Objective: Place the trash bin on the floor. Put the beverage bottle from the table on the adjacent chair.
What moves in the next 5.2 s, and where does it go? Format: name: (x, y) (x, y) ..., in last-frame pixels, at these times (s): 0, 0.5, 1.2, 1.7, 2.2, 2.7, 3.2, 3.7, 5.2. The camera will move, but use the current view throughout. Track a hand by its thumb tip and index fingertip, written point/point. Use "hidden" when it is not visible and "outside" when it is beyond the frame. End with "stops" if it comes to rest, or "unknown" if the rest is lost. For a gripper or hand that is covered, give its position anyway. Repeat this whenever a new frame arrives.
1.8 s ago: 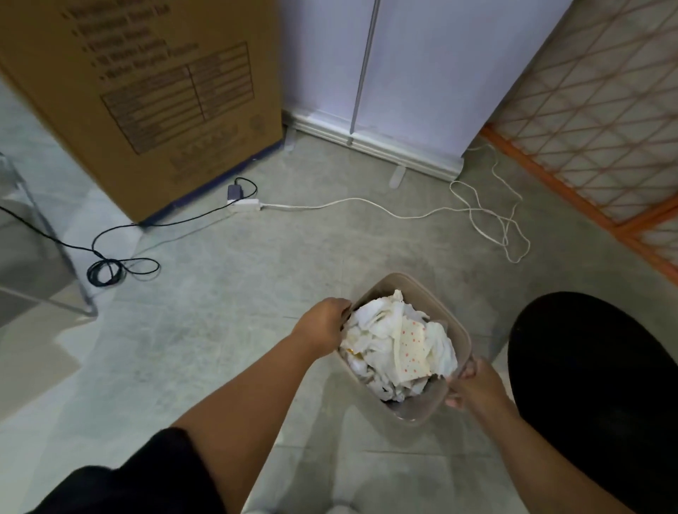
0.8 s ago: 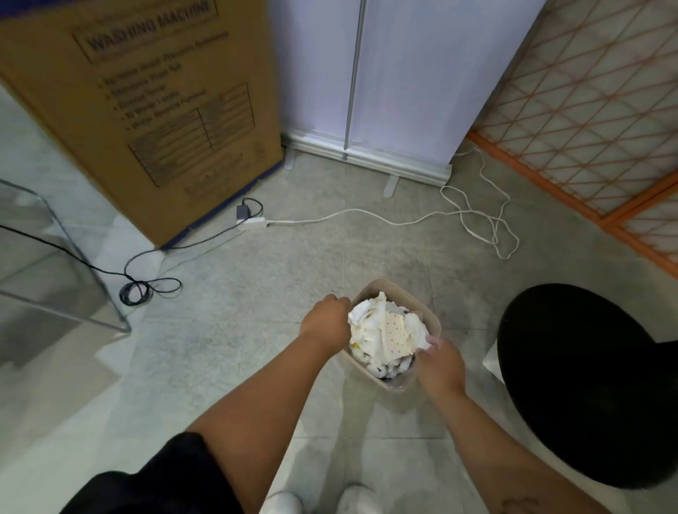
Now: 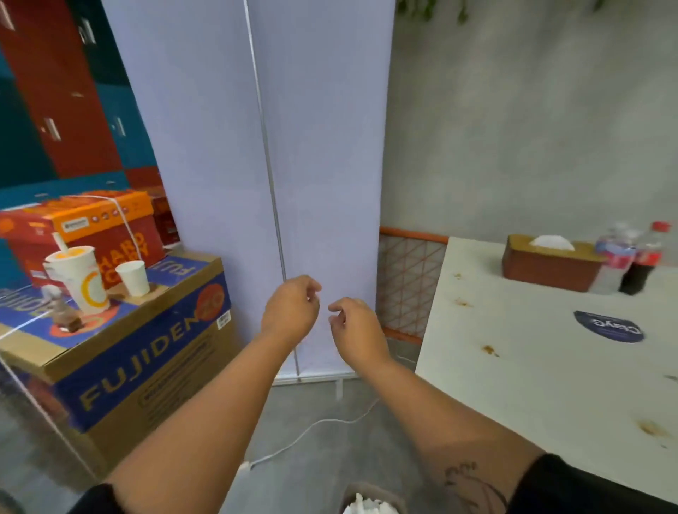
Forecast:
cola bottle with red cap: (643, 261) (643, 261) (643, 261) (643, 261) (650, 259) (649, 264) outside outside outside
left hand: (313, 291)/(318, 285) (516, 266)/(523, 263) outside outside (645, 263)/(641, 258) (645, 267)/(640, 261) outside outside outside
right hand: (335, 313)/(330, 304) (567, 291)/(557, 282) outside outside outside outside/(671, 224) outside outside outside

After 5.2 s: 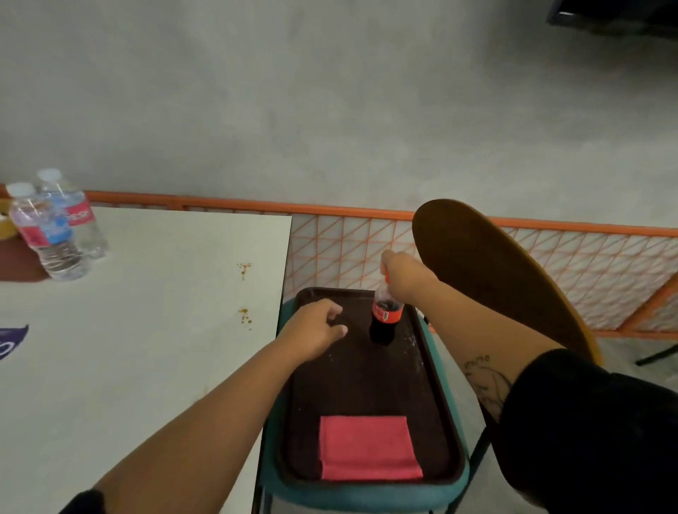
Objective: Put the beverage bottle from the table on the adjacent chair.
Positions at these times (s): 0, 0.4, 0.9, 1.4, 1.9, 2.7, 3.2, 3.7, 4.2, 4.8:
cola bottle with red cap: (387, 313) (381, 309) (385, 292) stops
clear water bottle with pink and blue label: (47, 233) (47, 233) (47, 233) (47, 233) (47, 233) (41, 240) (54, 252) (260, 279) (375, 333) (382, 346)
left hand: (346, 324)/(341, 302) (325, 310)/(323, 302) (273, 288)/(273, 282) (78, 290)/(79, 280) outside outside (46, 271)/(23, 226) (280, 276)/(252, 240) (389, 336)/(371, 308) (386, 347)/(375, 319)
right hand: (397, 290)/(385, 266) (383, 298)/(378, 275) (355, 264)/(351, 251) (160, 262)/(162, 240) outside/(3, 219) (19, 206)/(21, 187) (17, 198)/(28, 185) (238, 226)/(242, 204) (375, 308)/(373, 292) (393, 319)/(385, 305)

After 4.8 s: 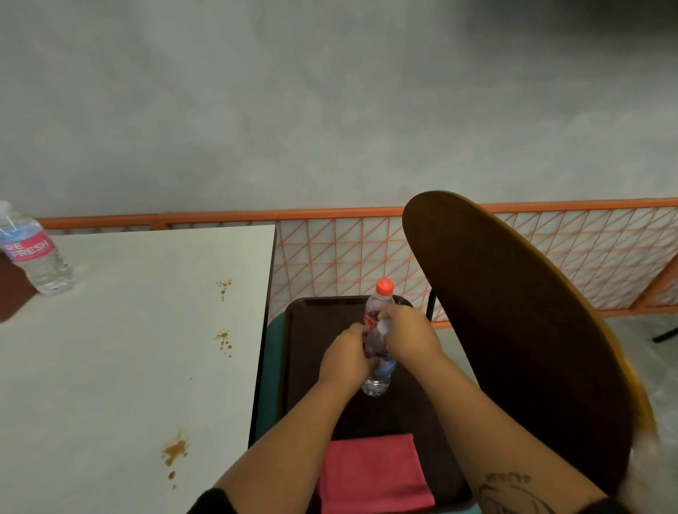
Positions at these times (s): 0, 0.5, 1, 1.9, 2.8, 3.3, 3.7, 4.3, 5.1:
clear water bottle with pink and blue label: (379, 360) (374, 356) (374, 356) (374, 356) (374, 356) (374, 356) (374, 356) (375, 364) (355, 367)
clear water bottle with pink and blue label: (31, 250) (31, 250) (31, 250) (27, 248) (81, 257) (265, 262) (325, 317) (328, 365) (324, 384)
left hand: (384, 361)/(371, 330) (224, 321)/(210, 290) (48, 320)/(13, 299) (42, 255)/outside (107, 244)/(70, 227) (283, 247)/(259, 232) (340, 310)/(327, 278) (343, 366)/(327, 331) (357, 360)/(335, 303)
right hand: (389, 330)/(379, 315) (289, 304)/(291, 293) (135, 300)/(138, 276) outside (21, 217)/(22, 199) (248, 232)/(240, 218) (316, 288)/(311, 273) (379, 344)/(376, 328) (385, 302)/(377, 277)

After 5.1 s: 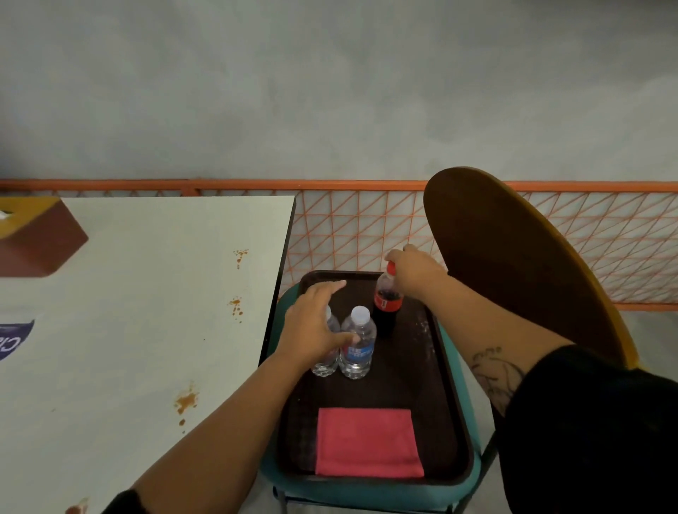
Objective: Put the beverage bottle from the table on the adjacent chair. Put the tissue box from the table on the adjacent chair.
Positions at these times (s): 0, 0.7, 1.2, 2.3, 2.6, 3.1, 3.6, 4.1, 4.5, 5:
cola bottle with red cap: (388, 300) (390, 348) stops
brown tissue box with yellow lid: (37, 236) (37, 236) (37, 236) (37, 236) (37, 236) (37, 236) (37, 236) (51, 234) (36, 244) outside
left hand: (359, 337)/(343, 280) (362, 321)/(364, 303) (318, 319)/(313, 292) outside outside outside outside outside outside outside
right hand: (394, 282)/(389, 257) (390, 325)/(389, 303) (361, 302)/(361, 272) outside outside outside outside outside outside outside

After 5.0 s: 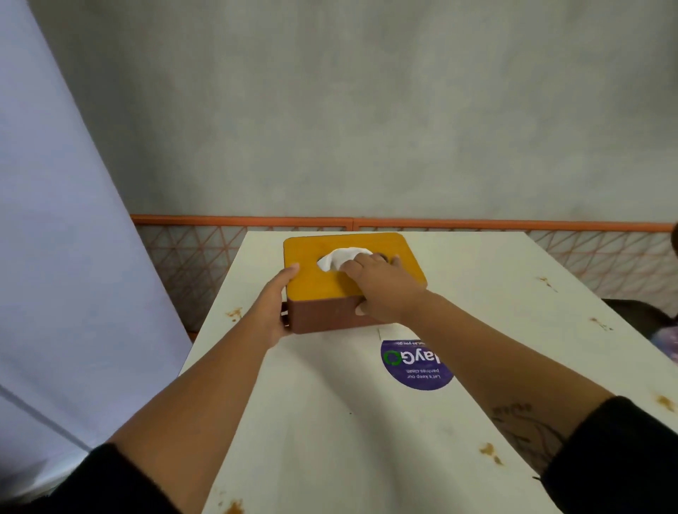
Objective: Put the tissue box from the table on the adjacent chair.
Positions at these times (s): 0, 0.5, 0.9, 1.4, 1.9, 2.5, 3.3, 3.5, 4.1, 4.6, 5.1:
brown tissue box with yellow lid: (352, 281) (425, 280) (652, 312) outside outside outside (642, 314) (638, 319) (649, 311) stops
left hand: (301, 264)/(298, 278) (369, 252)/(364, 260) (601, 273)/(572, 283) outside outside (672, 249)/(655, 250) (623, 306)/(597, 309) (621, 313)/(598, 316) (677, 286)/outside outside outside
right hand: (357, 305)/(340, 263) (493, 241)/(521, 218) outside outside outside outside outside/(674, 312) (675, 318)/(665, 319) outside outside outside

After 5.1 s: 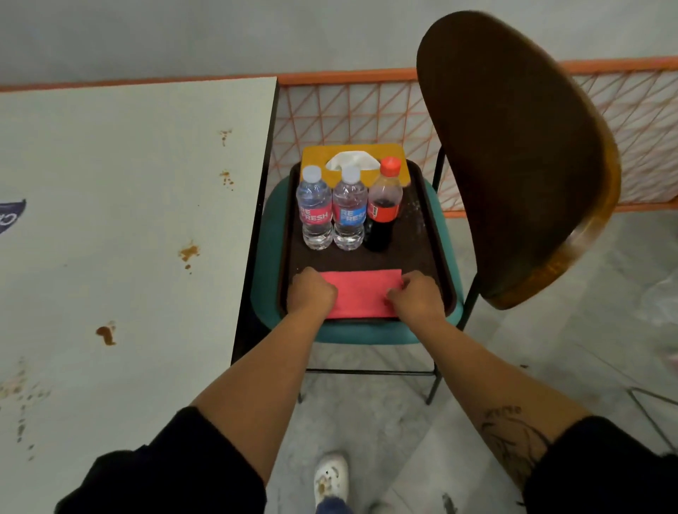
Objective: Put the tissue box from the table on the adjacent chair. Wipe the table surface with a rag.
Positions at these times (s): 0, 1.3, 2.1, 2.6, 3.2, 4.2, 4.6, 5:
pink rag: (361, 294) (269, 285) (90, 475) (68, 471) (141, 359) (73, 382) (113, 339) (34, 373)
left hand: (325, 288)/(316, 283) (213, 289)/(207, 257) (35, 434)/(43, 364) outside outside outside outside outside
right hand: (386, 288)/(399, 284) (284, 266)/(292, 248) (146, 451)/(147, 407) outside/(42, 411) (83, 338)/(127, 291) (24, 373)/(43, 327) (66, 325)/(107, 284) outside

